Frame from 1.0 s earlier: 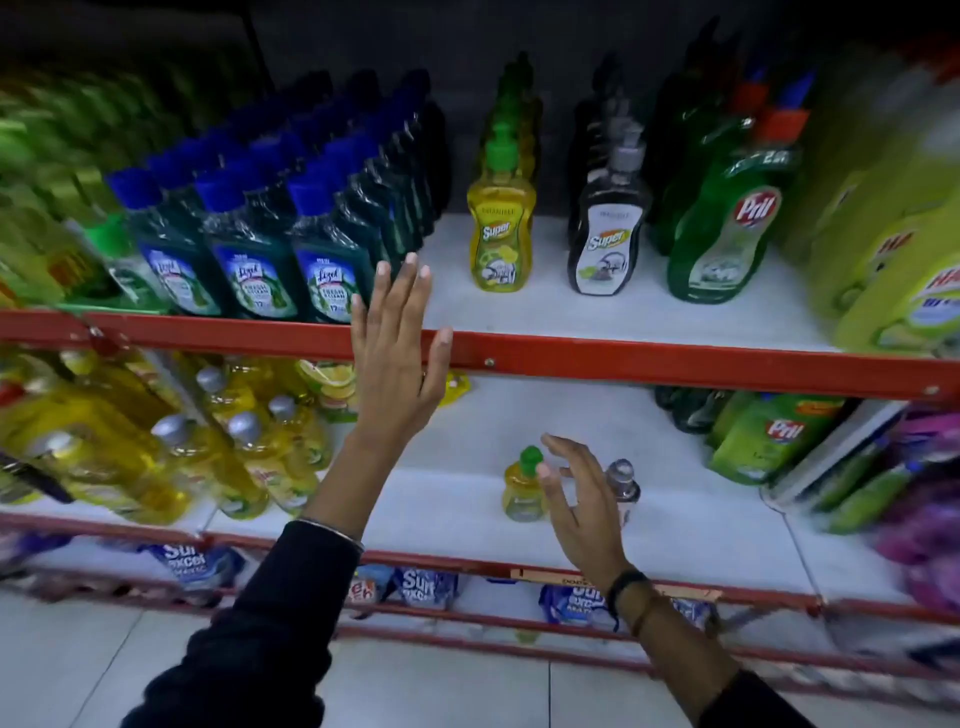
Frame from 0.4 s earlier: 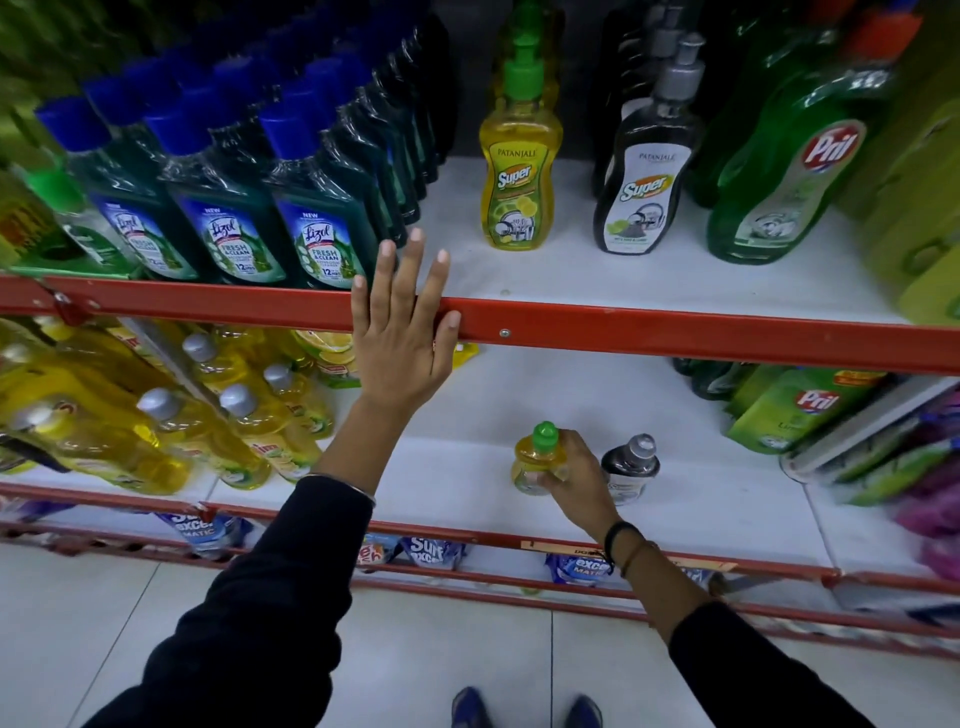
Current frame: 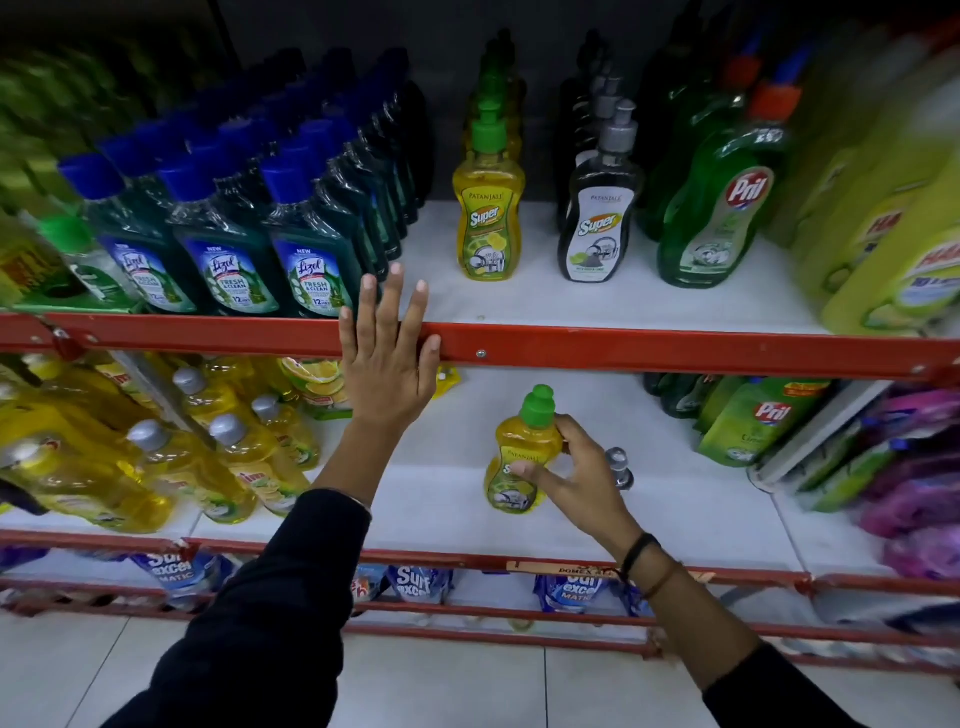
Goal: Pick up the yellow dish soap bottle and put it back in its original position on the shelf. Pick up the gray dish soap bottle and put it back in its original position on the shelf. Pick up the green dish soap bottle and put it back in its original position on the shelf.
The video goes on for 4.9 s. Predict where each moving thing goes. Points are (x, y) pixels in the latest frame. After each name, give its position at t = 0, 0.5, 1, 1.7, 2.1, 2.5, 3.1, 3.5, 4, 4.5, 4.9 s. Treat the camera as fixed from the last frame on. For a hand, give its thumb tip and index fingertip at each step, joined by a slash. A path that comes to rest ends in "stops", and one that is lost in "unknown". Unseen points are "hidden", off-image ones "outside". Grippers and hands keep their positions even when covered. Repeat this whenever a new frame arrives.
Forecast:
yellow dish soap bottle with green cap: (521, 455) (554, 232) (484, 236) (489, 242) stops
gray dish soap bottle: (619, 473) (619, 473) (619, 473) (619, 473) (605, 490) (628, 428) (640, 234) (607, 238) stops
left hand: (429, 327)/(411, 273) (431, 329)/(411, 274) (433, 330)/(415, 277) (430, 330)/(417, 279) (428, 329)/(418, 279) (429, 331)/(417, 282) (428, 328)/(412, 278) (428, 328)/(414, 279) (595, 284)/(592, 215) (602, 270)/(588, 203) (601, 270)/(590, 204)
right hand: (509, 462)/(524, 422) (543, 222)/(573, 175) (457, 237)/(497, 195) (595, 438)/(620, 405) (611, 504)/(610, 466) (619, 434)/(630, 390) (634, 231)/(664, 182) (595, 233)/(626, 192) (862, 228)/(951, 186) outside outside

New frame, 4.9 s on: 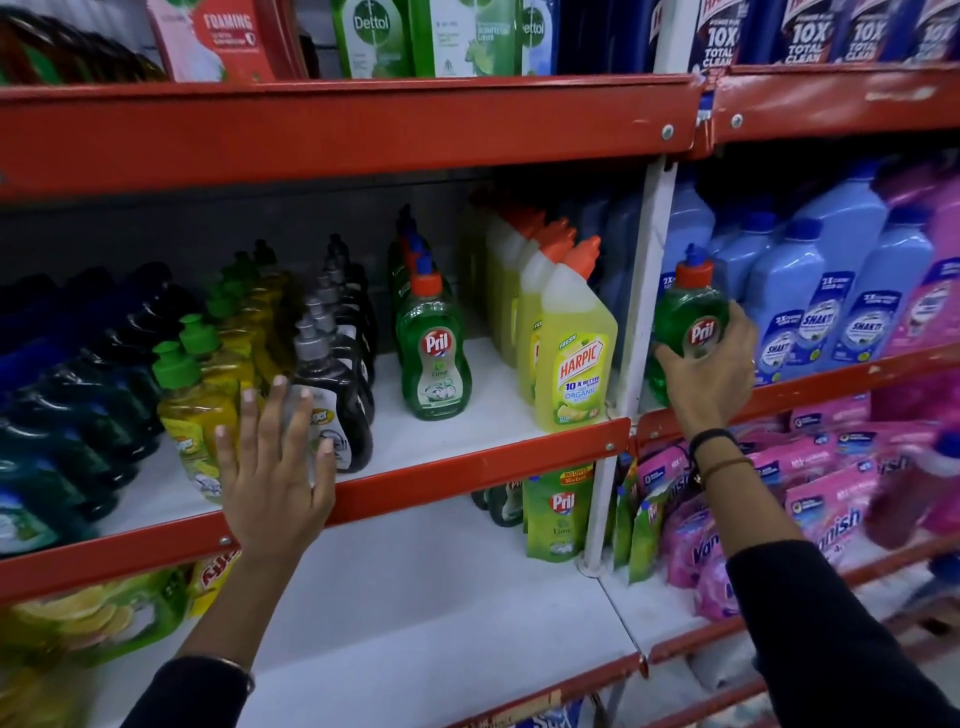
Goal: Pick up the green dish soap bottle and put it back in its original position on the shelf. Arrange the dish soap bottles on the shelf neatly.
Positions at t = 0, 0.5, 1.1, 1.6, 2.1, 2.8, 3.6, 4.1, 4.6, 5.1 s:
green Pril dish soap bottle: (689, 327) (688, 292) (462, 364) (446, 376) (438, 378) stops
left hand: (318, 434)/(289, 383) (319, 433)/(290, 381) (332, 447)/(314, 395) (403, 429)/(387, 381) (372, 399)/(405, 368) (267, 412)/(288, 376) (205, 411)/(279, 376) (193, 406)/(278, 377) (73, 439)/(112, 411) (88, 440)/(154, 413)
right hand: (658, 341)/(730, 304) (640, 309)/(745, 263) (412, 375)/(495, 331) (466, 372)/(474, 368) (498, 381)/(470, 382) (455, 441)/(433, 427) (366, 408)/(352, 391) (381, 405)/(353, 391) (218, 460)/(229, 423) (225, 418)/(235, 416)

